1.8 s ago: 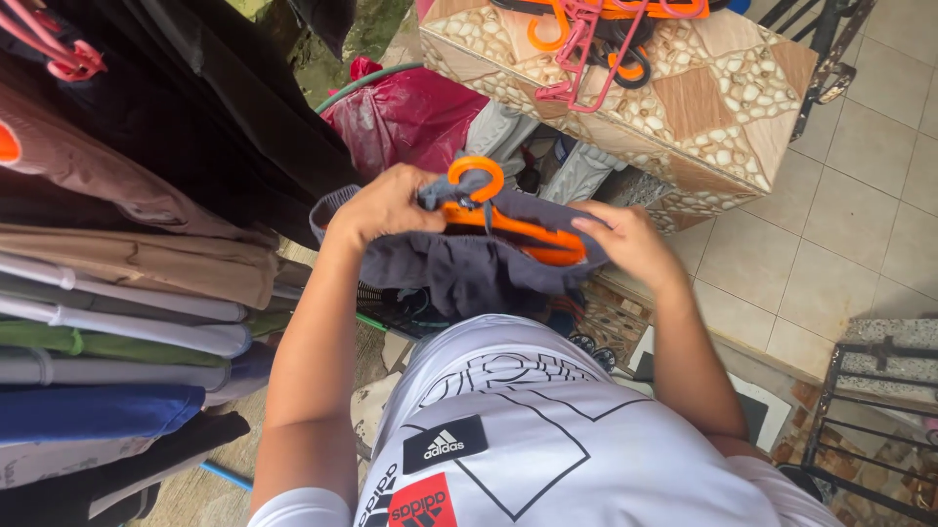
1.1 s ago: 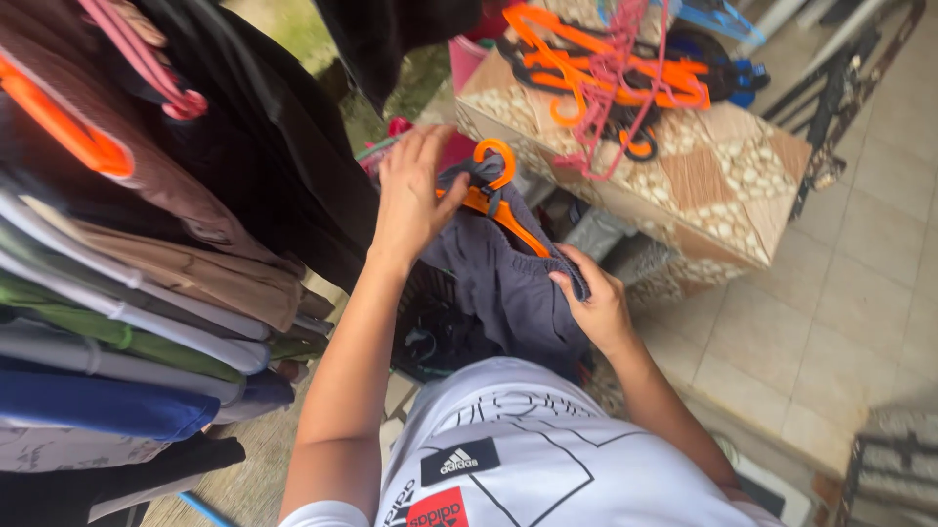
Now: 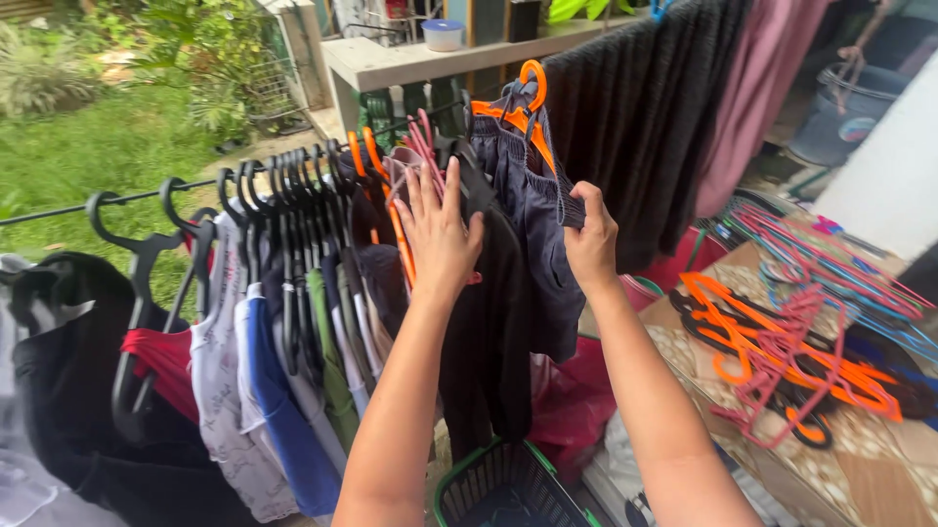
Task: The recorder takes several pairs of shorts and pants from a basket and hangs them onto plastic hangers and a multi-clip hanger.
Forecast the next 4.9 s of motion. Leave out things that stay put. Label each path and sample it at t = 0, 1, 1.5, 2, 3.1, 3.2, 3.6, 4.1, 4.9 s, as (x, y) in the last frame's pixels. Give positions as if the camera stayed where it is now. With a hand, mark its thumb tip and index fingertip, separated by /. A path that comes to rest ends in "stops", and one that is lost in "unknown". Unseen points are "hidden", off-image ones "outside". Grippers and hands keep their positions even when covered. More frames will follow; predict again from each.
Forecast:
navy-gray shorts: (535, 220) (593, 316) stops
orange plastic hanger: (525, 122) hidden hidden hidden hidden hidden (506, 194) hidden hidden
dark gray drawstring shorts: hidden hidden outside outside (534, 526) (553, 506) outside outside outside
left hand: (478, 217)/(448, 159) (500, 332)/(502, 286) (516, 492)/(524, 461) outside outside outside outside (544, 485)/(548, 515) (516, 444)/(519, 459)
right hand: (571, 209)/(576, 189) (588, 335)/(596, 312) (615, 480)/(613, 468) outside outside (599, 522)/(610, 494) outside outside/(670, 522) outside

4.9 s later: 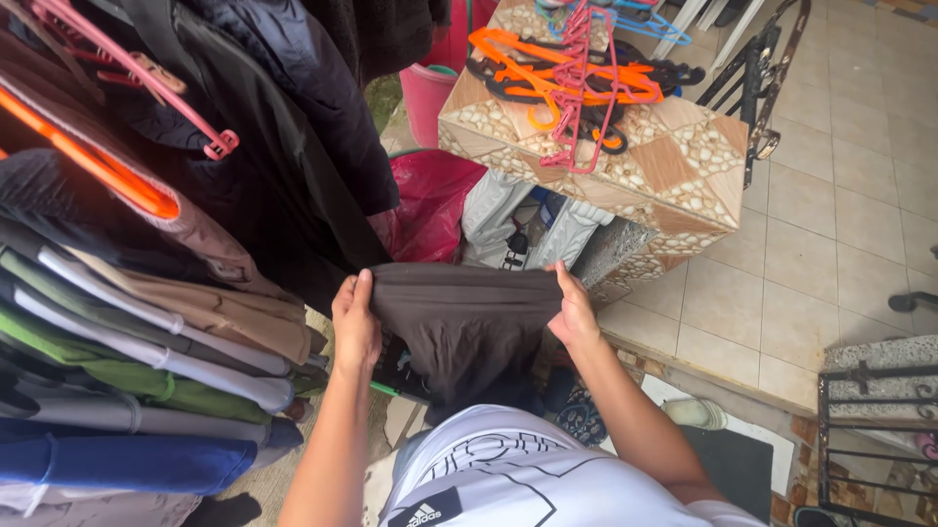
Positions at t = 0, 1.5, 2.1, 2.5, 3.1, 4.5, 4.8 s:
dark gray drawstring shorts: (466, 329) (455, 327) (456, 312) (468, 349) (439, 304) (504, 230) (449, 347)
left hand: (364, 273)/(373, 285) (418, 278)/(413, 287) (423, 278)/(421, 279) (482, 306)/(474, 317) (376, 261)/(388, 271) (455, 354)/(451, 342) (434, 292)/(449, 295)
right hand: (565, 265)/(549, 271) (495, 288)/(486, 280) (495, 290)/(471, 287) (496, 296)/(469, 310) (514, 304)/(511, 321) (516, 272)/(500, 273) (469, 399)/(473, 295)

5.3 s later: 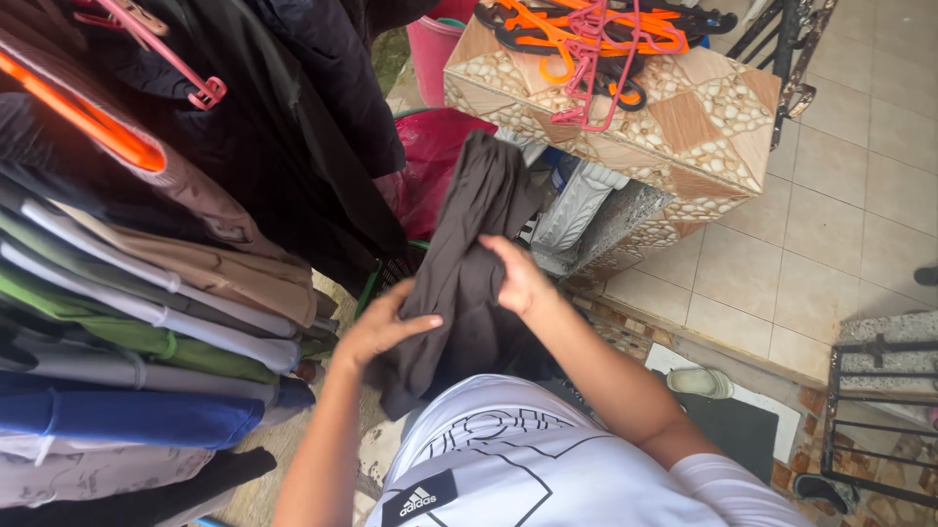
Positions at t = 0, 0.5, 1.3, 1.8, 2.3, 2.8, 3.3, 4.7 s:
dark gray drawstring shorts: (466, 271) (446, 306) (498, 278) (483, 258) (524, 261) (493, 269) (435, 274) (451, 260)
left hand: (437, 322)/(430, 281) (405, 238)/(430, 240) (451, 231)/(449, 204) (345, 226)/(360, 214) (499, 265)/(473, 235) (446, 223)/(462, 207) (398, 186)/(411, 188) (311, 234)/(309, 207)
right hand: (483, 242)/(464, 241) (497, 358)/(480, 275) (494, 256)/(492, 218) (596, 212)/(591, 197) (565, 182)/(554, 167) (556, 225)/(569, 181) (477, 291)/(491, 259) (577, 221)/(556, 216)

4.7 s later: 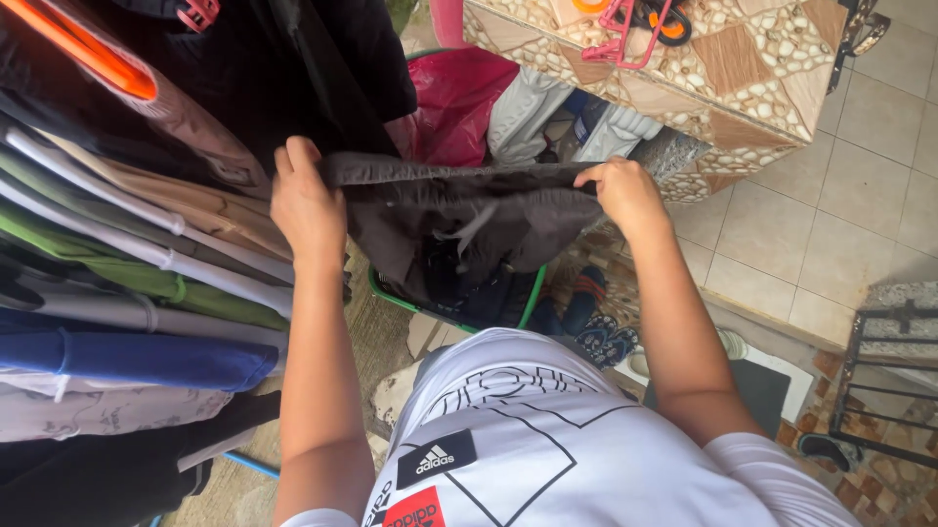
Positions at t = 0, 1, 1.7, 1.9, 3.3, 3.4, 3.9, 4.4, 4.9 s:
dark gray drawstring shorts: (466, 217) (461, 178) (476, 189) (475, 184) (459, 221) (447, 222) stops
left hand: (319, 184)/(315, 154) (289, 138)/(287, 104) (296, 134)/(311, 118) (311, 129)/(324, 113) (423, 183)/(450, 179) (412, 179)/(449, 173) (399, 176)/(455, 160) (397, 176)/(450, 158) (394, 174)/(434, 162)
right hand: (603, 179)/(580, 172) (651, 148)/(634, 153) (609, 143)/(623, 127) (604, 152)/(620, 134) (440, 376)/(410, 372) (451, 360)/(427, 340) (500, 228)/(502, 220) stops

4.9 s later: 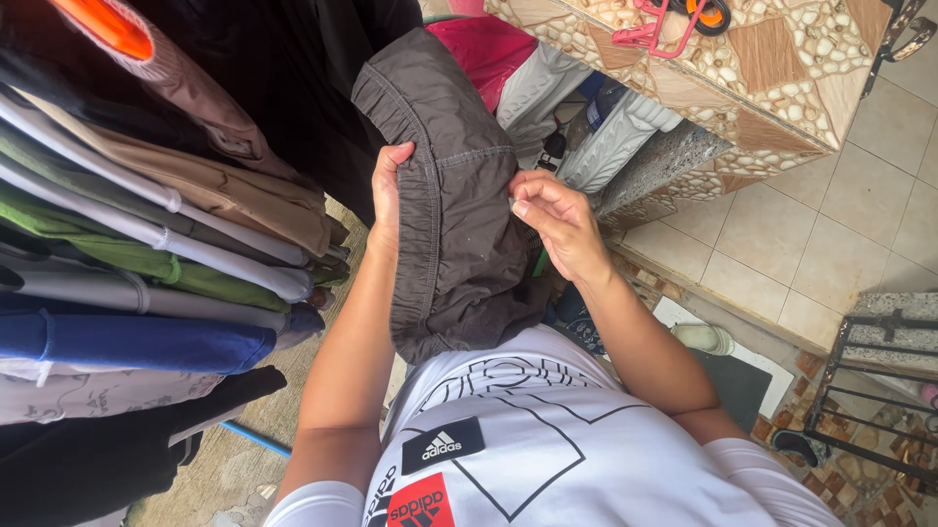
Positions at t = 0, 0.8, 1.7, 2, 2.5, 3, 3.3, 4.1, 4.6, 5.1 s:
dark gray drawstring shorts: (454, 205) (446, 214) (448, 218) (458, 205) (468, 227) (472, 223) (477, 225) (468, 212) (487, 201) (490, 198)
left hand: (407, 146)/(450, 136) (394, 160)/(465, 160) (387, 157)/(454, 134) (444, 174)/(444, 142) (476, 196)/(468, 158) (478, 205)/(470, 178) (487, 204)/(477, 176) (459, 172)/(481, 157) (501, 181)/(501, 181) (497, 166)/(454, 180)
right hand: (517, 210)/(516, 205) (486, 217)/(483, 200) (488, 205)/(496, 192) (516, 188)/(508, 189) (495, 225)/(500, 215) (506, 225)/(517, 206) (521, 212)/(520, 207) (464, 273)/(491, 209) (558, 167)/(558, 169) (548, 180)/(544, 170)

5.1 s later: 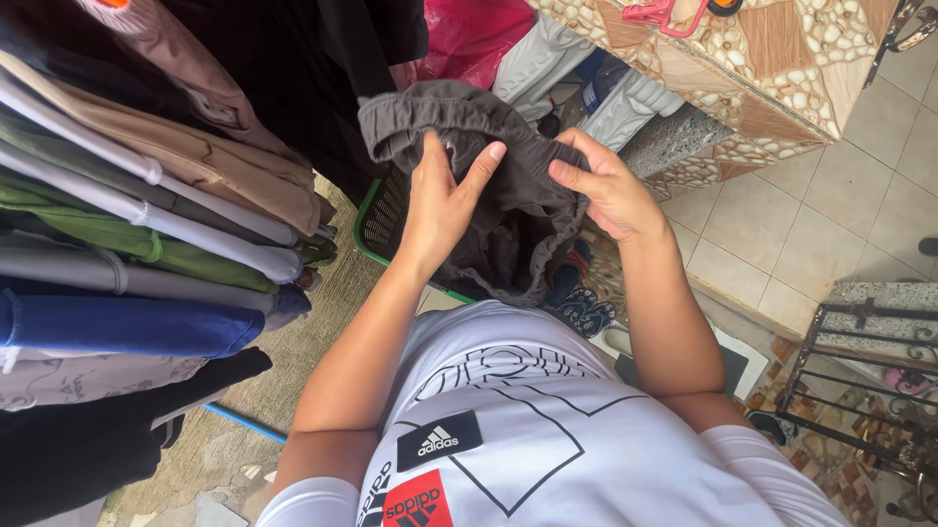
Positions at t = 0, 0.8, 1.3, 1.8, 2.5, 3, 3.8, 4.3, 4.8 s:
dark gray drawstring shorts: (491, 183) (494, 172) (479, 170) (485, 157) (542, 170) (539, 152) (528, 168) (484, 191) (463, 242)
pink multi-clip hanger: (668, 16) (668, 16) (668, 16) (668, 16) (668, 16) outside outside (567, 51) (516, 127)
left hand: (501, 150)/(454, 162) (399, 74)/(401, 72) (310, 48)/(326, 35) (364, 145)/(363, 118) (546, 83)/(541, 72) (574, 45)/(566, 44) (576, 48)/(574, 52) (508, 83)/(509, 51) (475, 134)/(469, 130)
right hand: (552, 167)/(547, 156) (569, 182)/(587, 150) (600, 200)/(603, 171) (622, 215)/(606, 201) (661, 64)/(652, 66) (653, 50)/(650, 50) (635, 115)/(633, 118) (573, 201)/(569, 203) (522, 166)/(528, 148)

